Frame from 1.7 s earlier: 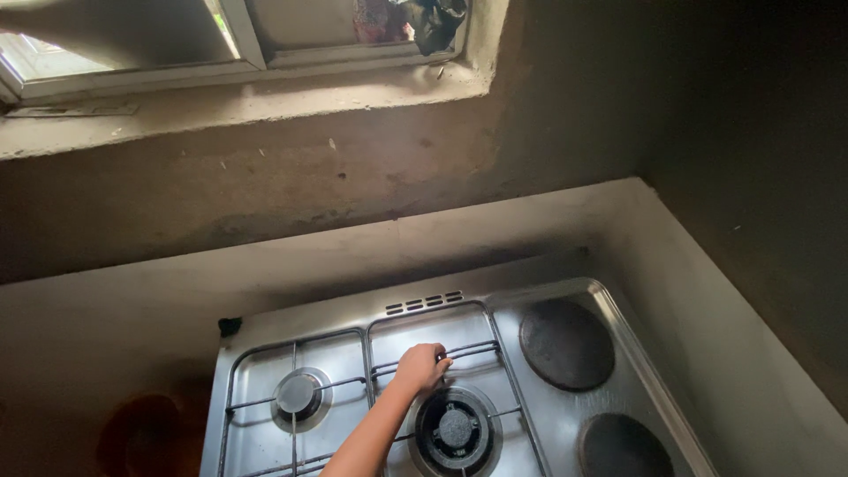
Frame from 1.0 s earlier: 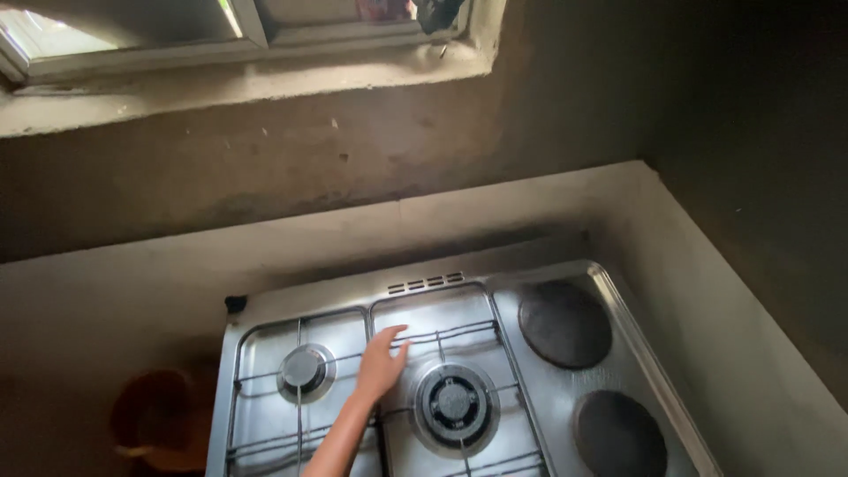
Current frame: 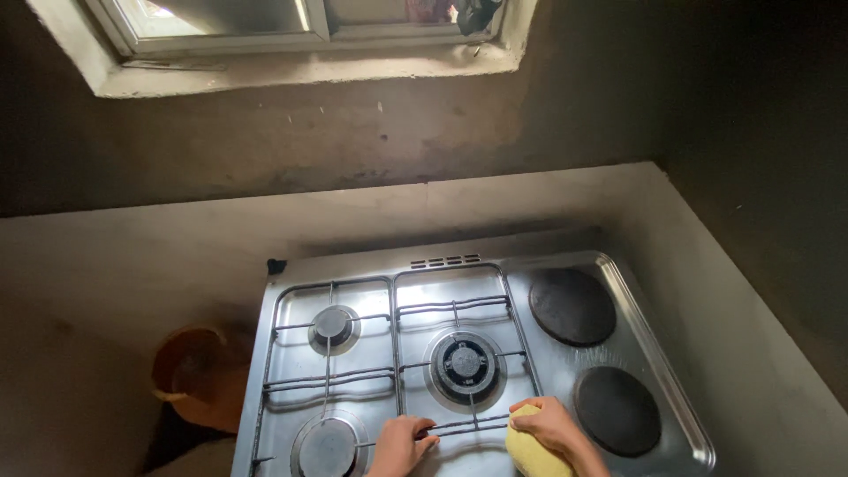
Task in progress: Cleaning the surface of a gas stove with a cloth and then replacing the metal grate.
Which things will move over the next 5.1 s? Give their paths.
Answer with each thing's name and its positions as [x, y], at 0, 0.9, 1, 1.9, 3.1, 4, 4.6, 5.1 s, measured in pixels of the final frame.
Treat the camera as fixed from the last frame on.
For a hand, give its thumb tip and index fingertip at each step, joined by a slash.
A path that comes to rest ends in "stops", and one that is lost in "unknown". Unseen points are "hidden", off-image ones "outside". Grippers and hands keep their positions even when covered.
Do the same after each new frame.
yellow cloth: [533, 447] [640, 472] outside outside outside outside outside outside
single-burner metal grate: [465, 362] [471, 384] stops
left hand: [437, 440]/[432, 426] [318, 439]/[302, 419] [305, 442]/[293, 422] unknown
right hand: [511, 422]/[511, 418] [571, 472]/[559, 461] [567, 471]/[557, 460] outside outside outside outside outside

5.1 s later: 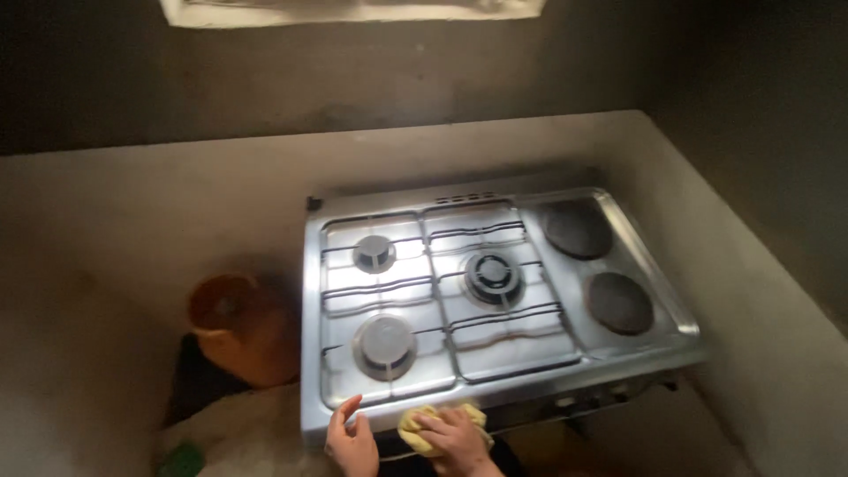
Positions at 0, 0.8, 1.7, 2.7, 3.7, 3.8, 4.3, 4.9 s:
yellow cloth: [437, 428] [595, 353] [615, 271] [663, 240] [654, 353] [631, 357] [653, 290] [550, 171]
left hand: [360, 413]/[357, 397] [494, 358]/[493, 341] [599, 305]/[590, 277] [593, 308]/[582, 279] [533, 332]/[523, 304] [512, 337]/[502, 307] [434, 319]/[420, 293] [447, 268]/[430, 242]
right hand: [434, 455]/[423, 432] [582, 344]/[591, 319] [583, 278]/[581, 252] [642, 231]/[641, 212] [647, 347]/[653, 325] [630, 359]/[630, 337] [659, 273]/[655, 269] [531, 173]/[567, 157]

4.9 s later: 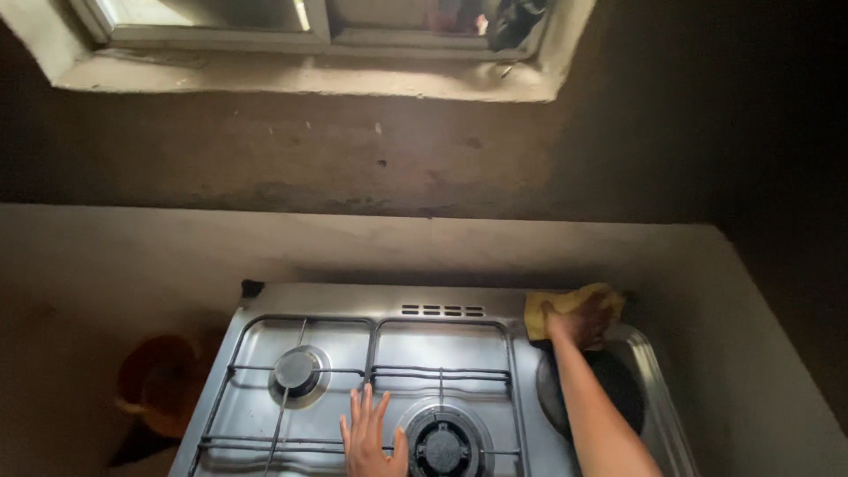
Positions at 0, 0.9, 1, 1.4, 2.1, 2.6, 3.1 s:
yellow cloth: [567, 313] [390, 295] [375, 290] [376, 267] [582, 473] outside outside
left hand: [396, 433]/[382, 394] [329, 391]/[312, 360] [327, 387]/[310, 356] [321, 390]/[318, 356] [370, 415]/[385, 382] [382, 409]/[399, 399] [414, 422]/[444, 396]
right hand: [547, 300]/[598, 290] [384, 302]/[386, 275] [368, 299]/[368, 274] [380, 293]/[371, 264] [577, 470]/[598, 443] [514, 444]/[539, 411] [555, 449]/[513, 408]

